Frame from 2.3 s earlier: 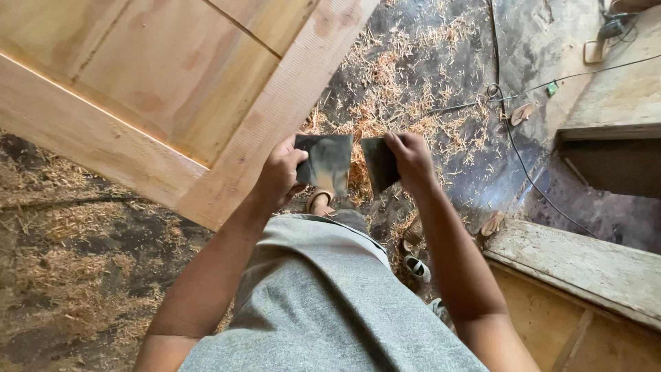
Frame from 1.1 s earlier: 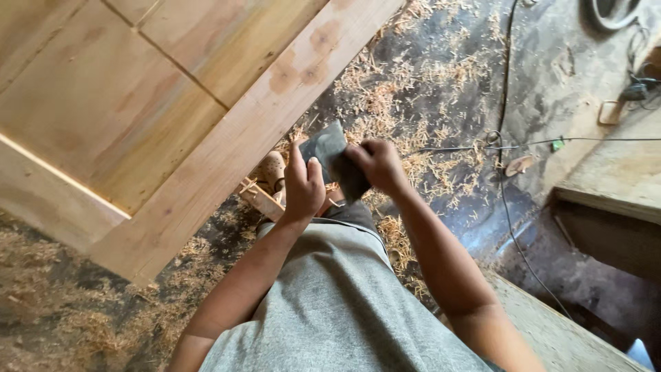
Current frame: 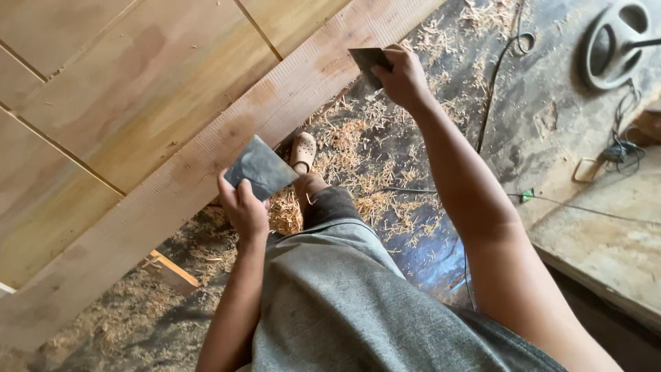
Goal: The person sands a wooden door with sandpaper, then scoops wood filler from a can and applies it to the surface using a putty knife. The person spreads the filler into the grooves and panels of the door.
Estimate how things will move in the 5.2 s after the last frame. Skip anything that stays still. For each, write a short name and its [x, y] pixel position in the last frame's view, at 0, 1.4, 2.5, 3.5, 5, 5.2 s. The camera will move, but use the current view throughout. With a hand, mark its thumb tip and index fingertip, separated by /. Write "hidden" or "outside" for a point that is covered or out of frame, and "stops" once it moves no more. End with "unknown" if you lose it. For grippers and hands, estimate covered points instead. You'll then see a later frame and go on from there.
grey metal scraper blade: [259, 169] [260, 157] [309, 112] [388, 118] [291, 116] [277, 132]
dark metal scraper blade: [371, 66] [355, 91] [383, 136] [420, 129] [362, 64] [331, 37]
left hand: [244, 183]/[239, 168] [245, 169]/[241, 153] [290, 117]/[290, 105] [371, 117]/[381, 101] [281, 136]/[277, 124] [268, 149]/[264, 138]
right hand: [376, 68]/[373, 65] [358, 96]/[349, 91] [388, 142]/[381, 133] [425, 101]/[421, 90] [366, 63]/[359, 58] [340, 38]/[334, 36]

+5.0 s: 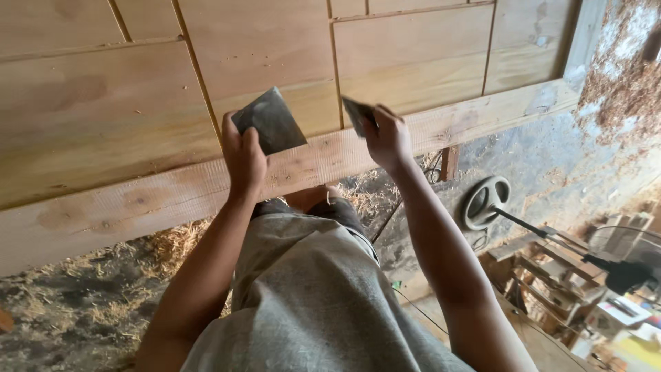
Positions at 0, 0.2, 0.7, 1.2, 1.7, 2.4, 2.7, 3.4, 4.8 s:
grey metal scraper blade: [271, 123] [248, 130] [260, 135] [262, 142] [265, 144] [291, 157] [286, 160] [245, 144] [170, 135]
dark metal scraper blade: [358, 116] [341, 78] [338, 78] [347, 88] [328, 81] [325, 166] [348, 136] [321, 123] outside
left hand: [251, 136]/[253, 122] [230, 141]/[231, 128] [239, 140]/[240, 124] [245, 147]/[244, 134] [250, 151]/[251, 139] [274, 165]/[274, 157] [268, 166]/[270, 157] [216, 142]/[227, 122] [156, 145]/[151, 136]
right hand: [362, 116]/[357, 109] [349, 84]/[344, 78] [341, 91]/[338, 72] [351, 85]/[343, 79] [336, 86]/[322, 73] [325, 171]/[316, 158] [352, 133]/[353, 119] [310, 115]/[314, 111] outside

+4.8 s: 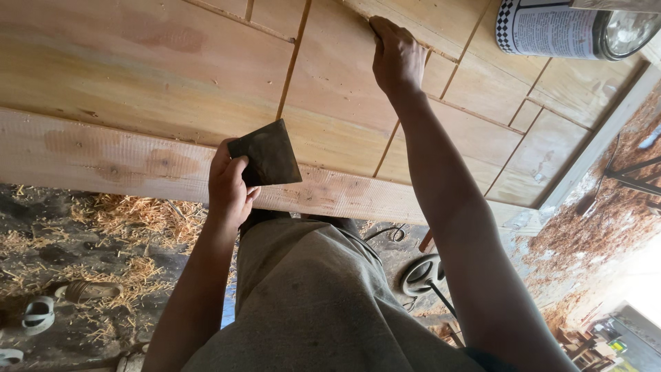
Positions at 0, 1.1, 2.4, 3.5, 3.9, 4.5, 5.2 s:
grey metal scraper blade: [265, 156] [321, 147] [281, 137] [410, 192] [444, 304] [450, 314] [443, 315]
dark metal scraper blade: [374, 28] [362, 198] [393, 3] [374, 243] [435, 301] [420, 328] [428, 321]
left hand: [245, 158]/[248, 149] [297, 151]/[302, 139] [263, 142]/[262, 133] [397, 193]/[401, 171] [452, 295]/[455, 292] [456, 307]/[459, 306] [450, 307]/[453, 306]
right hand: [378, 34]/[372, 22] [368, 185]/[359, 171] [411, 19]/outside [377, 245]/[371, 233] [447, 299]/[443, 298] [432, 324]/[429, 324] [437, 318]/[434, 320]

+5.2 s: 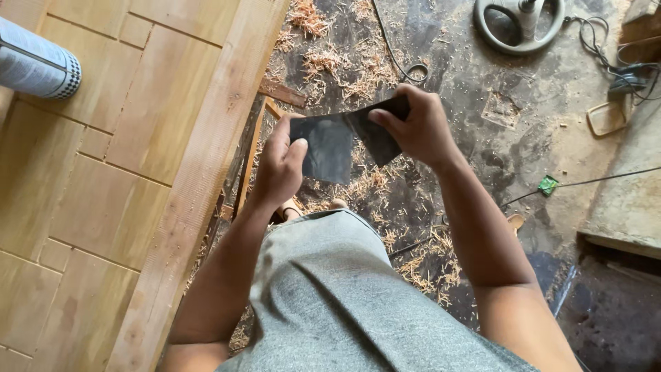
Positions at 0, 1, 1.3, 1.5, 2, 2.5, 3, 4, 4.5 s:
grey metal scraper blade: [321, 147] [339, 149] [333, 147] [316, 140] [309, 135] [317, 134] [316, 134] [349, 169] [347, 159]
dark metal scraper blade: [379, 129] [369, 132] [357, 143] [342, 173] [352, 156] [388, 134] [355, 165] [384, 187] [397, 167]
left hand: [300, 145]/[308, 132] [315, 132]/[326, 132] [312, 129]/[323, 128] [294, 127]/[304, 123] [286, 128]/[294, 121] [305, 146]/[301, 129] [306, 138]/[301, 120] [331, 159]/[340, 154] [335, 152]/[340, 132]
right hand: [378, 114]/[388, 113] [361, 118]/[375, 119] [343, 136]/[355, 134] [335, 163]/[345, 158] [344, 150]/[358, 143] [392, 143]/[399, 138] [350, 170]/[357, 170] [383, 177]/[387, 182] [394, 158]/[396, 155]

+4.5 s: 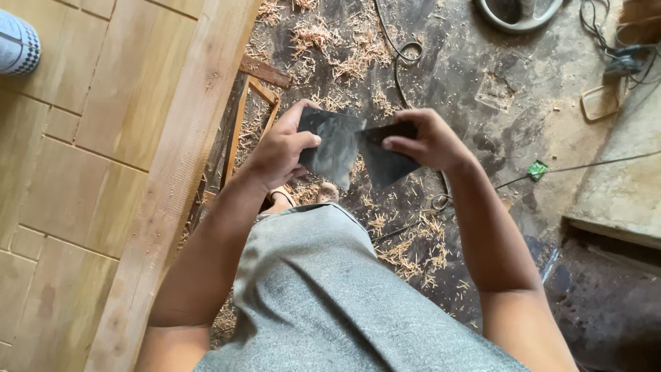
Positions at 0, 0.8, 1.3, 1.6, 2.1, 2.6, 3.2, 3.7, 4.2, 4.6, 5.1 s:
grey metal scraper blade: [330, 146] [335, 108] [315, 120] [298, 128] [306, 101] [298, 125] [293, 155] [311, 160] [314, 152] [306, 126] [361, 133]
dark metal scraper blade: [387, 154] [367, 155] [375, 148] [345, 156] [304, 130] [299, 167] [359, 108] [341, 117] [354, 122] [342, 168] [409, 101]
left hand: [317, 139]/[324, 117] [329, 120]/[332, 94] [301, 123]/[303, 110] [291, 128]/[297, 131] [297, 130]/[317, 145] [305, 122]/[319, 139] [277, 145]/[289, 139] [303, 160]/[303, 152] [305, 152]/[303, 148] [299, 126]/[301, 118] [348, 134]/[353, 121]
right hand: [384, 144]/[387, 140] [375, 152]/[375, 147] [376, 150]/[378, 143] [342, 162]/[338, 152] [316, 142]/[308, 129] [309, 188]/[305, 177] [366, 95]/[356, 90] [336, 94]/[325, 117] [347, 95]/[335, 116] [335, 135]/[334, 153] [406, 77]/[386, 90]

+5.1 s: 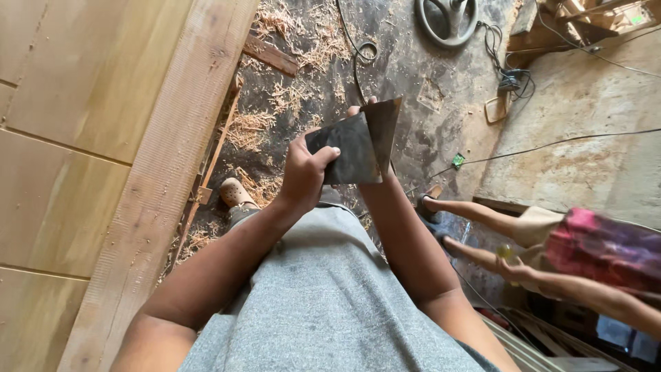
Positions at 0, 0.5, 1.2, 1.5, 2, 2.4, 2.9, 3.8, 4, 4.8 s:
grey metal scraper blade: [345, 151] [339, 149] [327, 133] [322, 122] [324, 128] [327, 128] [331, 146] [351, 142] [322, 127] [290, 120]
dark metal scraper blade: [383, 129] [373, 156] [342, 179] [354, 166] [378, 145] [366, 152] [383, 120] [365, 148] [368, 154] [344, 139]
left hand: [334, 151]/[337, 138] [332, 145]/[333, 133] [319, 130]/[317, 116] [314, 124]/[313, 111] [318, 128]/[317, 125] [320, 123]/[319, 124] [325, 142]/[331, 135] [332, 161]/[339, 145] [313, 143]/[314, 141] [285, 118]/[290, 119]
right hand: [382, 107]/[365, 115] [369, 126]/[346, 125] [332, 146]/[325, 161] [353, 138]/[335, 159] [389, 111]/[383, 132] [368, 118]/[383, 133] [390, 85]/[402, 103] [371, 141]/[370, 138] [373, 149]/[372, 145] [351, 149]/[351, 139]

